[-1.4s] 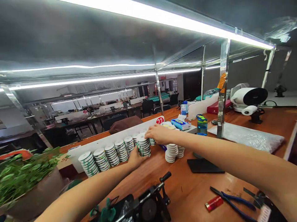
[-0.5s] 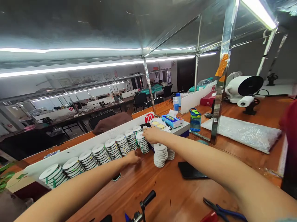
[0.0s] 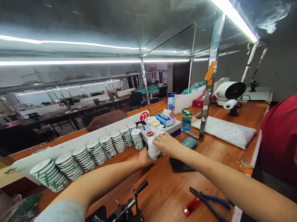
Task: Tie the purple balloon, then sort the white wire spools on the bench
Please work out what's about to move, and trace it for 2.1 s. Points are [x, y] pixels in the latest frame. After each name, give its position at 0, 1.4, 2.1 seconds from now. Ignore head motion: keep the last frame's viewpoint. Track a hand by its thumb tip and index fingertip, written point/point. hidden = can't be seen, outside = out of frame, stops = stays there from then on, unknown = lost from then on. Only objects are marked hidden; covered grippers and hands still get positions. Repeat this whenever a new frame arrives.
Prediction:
stack of empty white spools: [154, 149] hidden outside

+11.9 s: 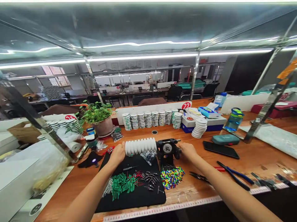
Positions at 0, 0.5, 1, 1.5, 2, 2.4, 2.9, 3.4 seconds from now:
stack of empty white spools: [141, 147] [142, 145] [136, 146] [136, 146] [142, 144] [143, 145] [145, 143] [146, 143]
black winder crank handle: [180, 149] [184, 153] hidden hidden hidden hidden hidden hidden
left hand: [124, 143]/[125, 149] [125, 139]/[127, 145] [138, 152]/[135, 140] [138, 151]/[136, 141] [145, 151]/[141, 138] [145, 149]/[142, 138] [147, 150]/[143, 136] [145, 148]/[144, 137]
right hand: [178, 147]/[180, 149] [186, 153]/[184, 148] [144, 156]/[138, 141] [142, 154]/[140, 142] [146, 153]/[141, 139] [144, 152]/[142, 141] [151, 153]/[146, 137] [149, 151]/[145, 138]

